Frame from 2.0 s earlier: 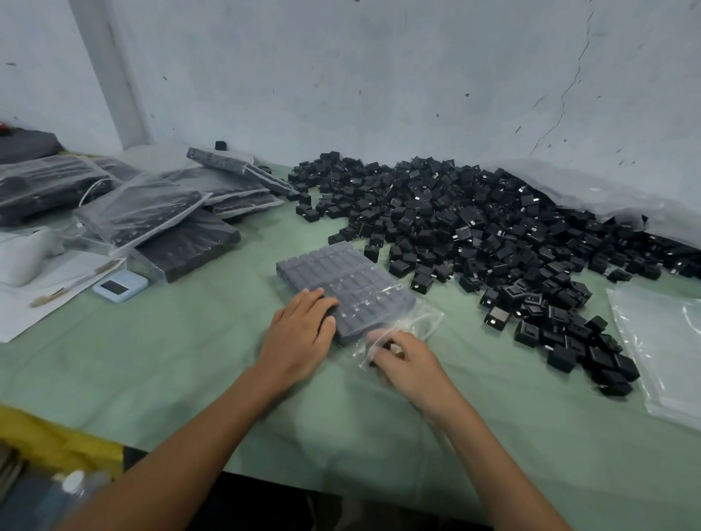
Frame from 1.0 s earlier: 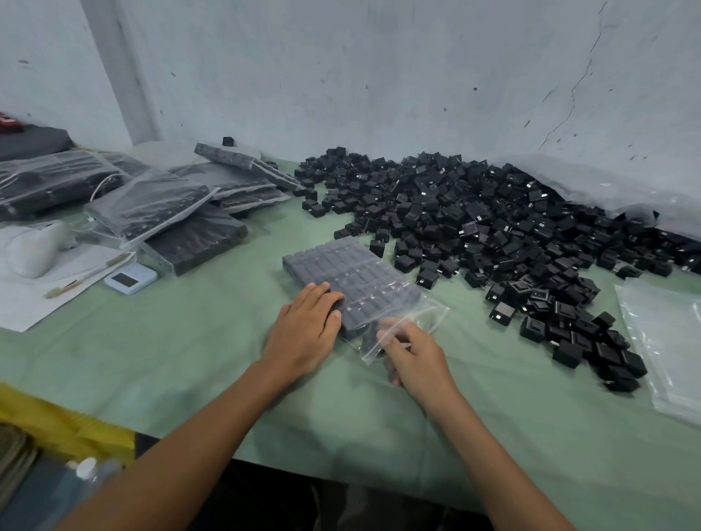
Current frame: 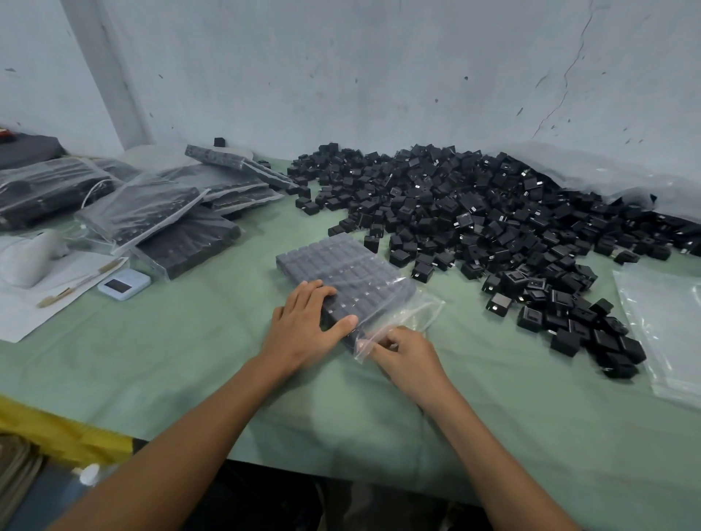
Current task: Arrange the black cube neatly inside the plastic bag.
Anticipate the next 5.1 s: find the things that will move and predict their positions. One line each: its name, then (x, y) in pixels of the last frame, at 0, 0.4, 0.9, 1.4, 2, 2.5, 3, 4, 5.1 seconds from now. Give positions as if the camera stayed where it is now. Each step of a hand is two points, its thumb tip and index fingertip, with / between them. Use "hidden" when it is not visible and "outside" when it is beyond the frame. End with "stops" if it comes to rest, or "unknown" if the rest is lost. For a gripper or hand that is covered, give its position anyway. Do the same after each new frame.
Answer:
clear zip bag of black cubes: (350, 285) (352, 284) (353, 284) (353, 279) (357, 279) (358, 280) (358, 279) (359, 279) (364, 276)
black cube: (498, 304) (498, 304) (498, 304) (498, 304) (495, 297) (490, 301) (420, 319) (401, 333) (409, 325)
left hand: (351, 317)/(334, 291) (353, 319)/(333, 294) (354, 314)/(334, 292) (374, 307)/(345, 282) (375, 307)/(345, 281) (374, 307)/(346, 281) (373, 306)/(346, 283) (375, 302)/(351, 285) (376, 301)/(365, 280)
right hand: (357, 341)/(373, 355) (365, 365)/(356, 359) (355, 346)/(369, 351) (376, 338)/(387, 352) (496, 308)/(495, 289) (493, 308)/(483, 290) (408, 328)/(407, 317) (393, 335)/(381, 325) (397, 331)/(398, 324)

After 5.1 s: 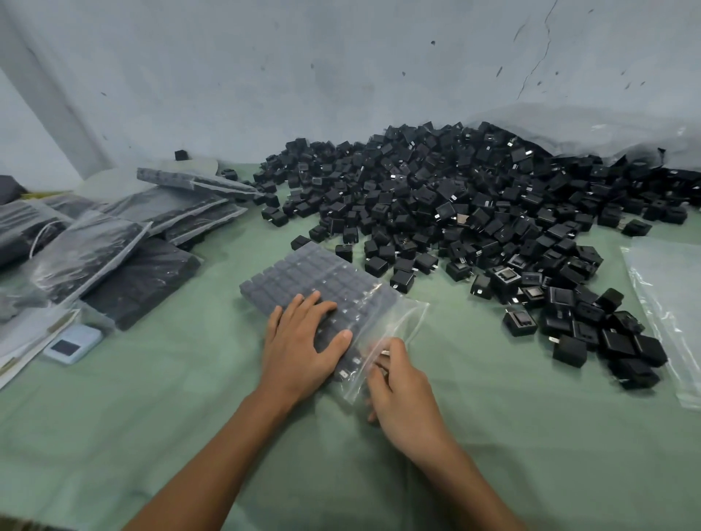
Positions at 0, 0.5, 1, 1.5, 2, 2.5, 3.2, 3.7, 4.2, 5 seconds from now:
black cube: (519, 321) (507, 323) (416, 341) (402, 349) (389, 352) (385, 355) hidden hidden hidden hidden
black cube: (570, 350) (570, 350) (570, 350) (570, 350) (570, 350) (570, 350) (570, 350) (526, 345) (399, 343) (397, 354)
left hand: (345, 331)/(334, 303) (345, 330)/(332, 302) (345, 331)/(332, 303) (345, 332)/(333, 303) (345, 333)/(333, 303) (345, 333)/(334, 304) (360, 321)/(336, 303) (361, 319)/(337, 304) (359, 319)/(337, 305) (373, 310)/(343, 294)
right hand: (372, 365)/(371, 358) (501, 331)/(509, 311) (431, 335)/(413, 325) (382, 353)/(384, 336) (370, 356)/(378, 342) (372, 354)/(365, 337) (474, 343)/(465, 332) (506, 345)/(508, 327) (393, 341)/(388, 335) (387, 347)/(379, 342)

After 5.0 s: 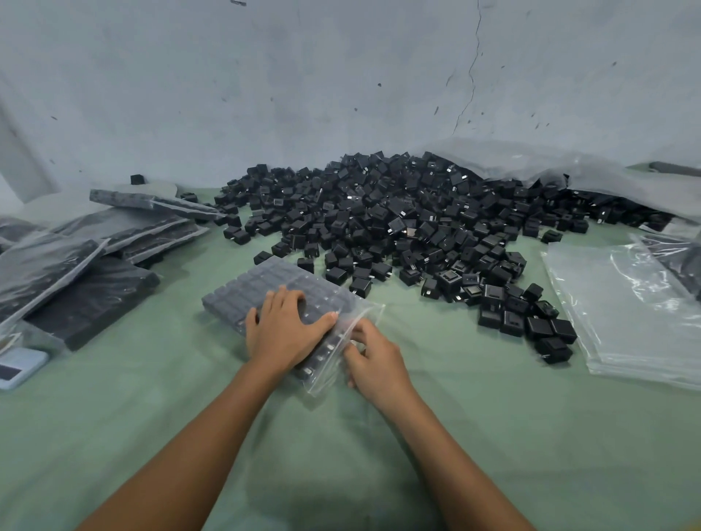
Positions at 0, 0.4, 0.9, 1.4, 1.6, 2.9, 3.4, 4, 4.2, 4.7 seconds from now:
black cube: (449, 282) (425, 302) (392, 330) (366, 326) (371, 322) (351, 338) hidden hidden hidden hidden
black cube: (432, 288) (432, 288) (432, 288) (432, 288) (432, 288) (432, 288) (429, 287) (387, 344) (361, 351) (364, 331)
right hand: (349, 344)/(341, 339) (436, 287)/(435, 262) (371, 339)/(381, 329) (362, 331)/(352, 318) (366, 327)/(358, 315) (354, 347)/(341, 333) (415, 299)/(425, 274) (386, 330)/(378, 335) (361, 336)/(357, 339) (361, 337)/(355, 322)

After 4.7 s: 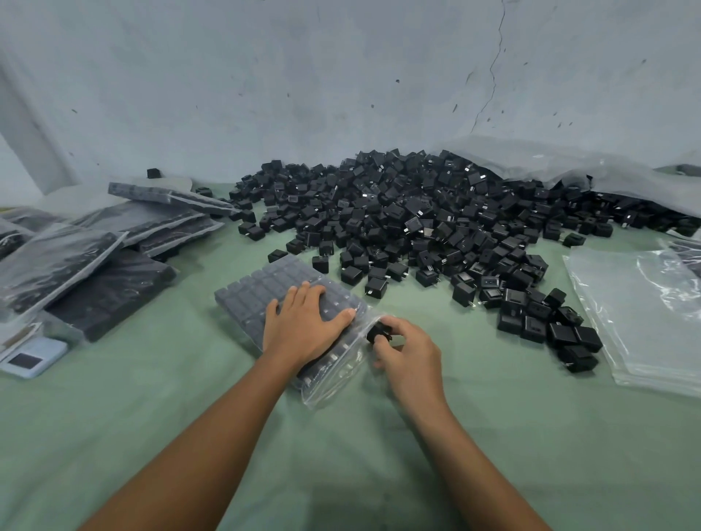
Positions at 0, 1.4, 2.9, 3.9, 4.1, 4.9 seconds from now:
black cube: (376, 287) (376, 287) (381, 334) (393, 328) (390, 324) hidden
right hand: (377, 339)/(371, 323) (404, 305)/(392, 305) (381, 334)/(390, 318) (378, 329)/(385, 324) (387, 325)/(382, 320) (381, 324)/(390, 324)

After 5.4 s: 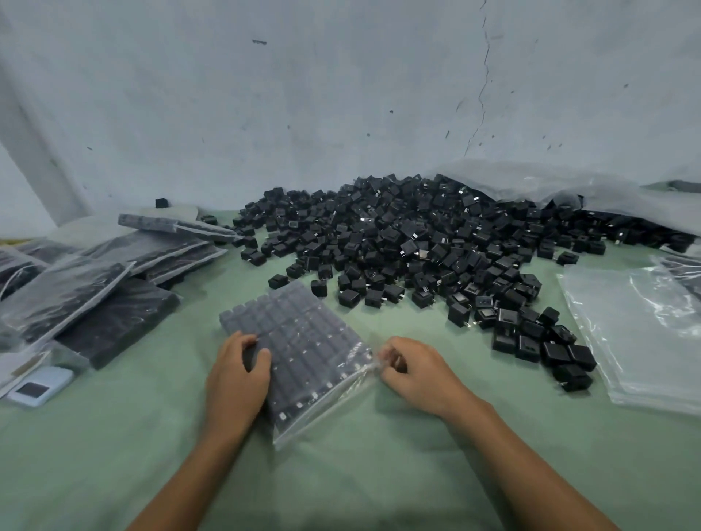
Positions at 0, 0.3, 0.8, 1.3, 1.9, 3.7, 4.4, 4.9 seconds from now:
clear zip bag of black cubes: (296, 350) (300, 349) (298, 348) (281, 348) (280, 344) (285, 348) (294, 350) (288, 355)
black cube: (458, 314) (455, 311) (416, 334) (335, 406) hidden hidden hidden hidden
left hand: (263, 352)/(256, 342) (266, 353)/(259, 342) (275, 352)/(273, 349) (326, 369)/(325, 368) (324, 367)/(324, 368) (268, 317)/(275, 315) (254, 326)/(259, 324) (291, 349)/(259, 320)
right hand: (386, 364)/(385, 359) (461, 317)/(455, 301) (421, 342)/(414, 331) (346, 407)/(340, 392) (329, 390)/(326, 388) (270, 356)/(275, 339) (342, 338)/(343, 324) (329, 362)/(336, 348)

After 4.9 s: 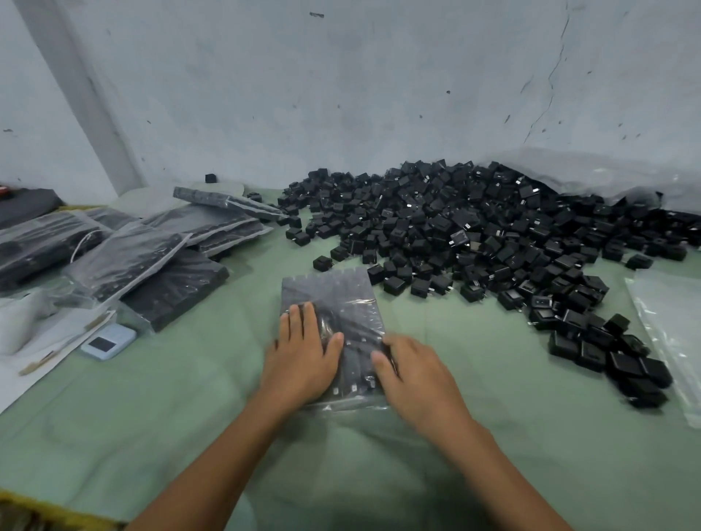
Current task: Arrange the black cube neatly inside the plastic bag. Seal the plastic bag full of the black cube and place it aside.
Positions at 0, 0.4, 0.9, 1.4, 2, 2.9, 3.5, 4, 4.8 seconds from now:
clear zip bag of black cubes: (334, 337) (333, 338) (334, 334) (339, 309) (331, 311) (355, 298) (324, 323) (320, 320) (329, 327)
left hand: (337, 331)/(305, 300) (336, 333)/(301, 299) (302, 355)/(289, 327) (311, 357)/(301, 333) (295, 364)/(299, 364) (306, 189)/(315, 200) (253, 223)/(267, 233) (249, 233)/(264, 230) (270, 227)/(275, 234)
right hand: (376, 349)/(382, 335) (352, 328)/(364, 300) (367, 328)/(371, 303) (391, 315)/(388, 306) (364, 360)/(378, 319) (346, 199)/(346, 210) (256, 229)/(273, 225) (252, 234)/(269, 235) (284, 237)/(296, 236)

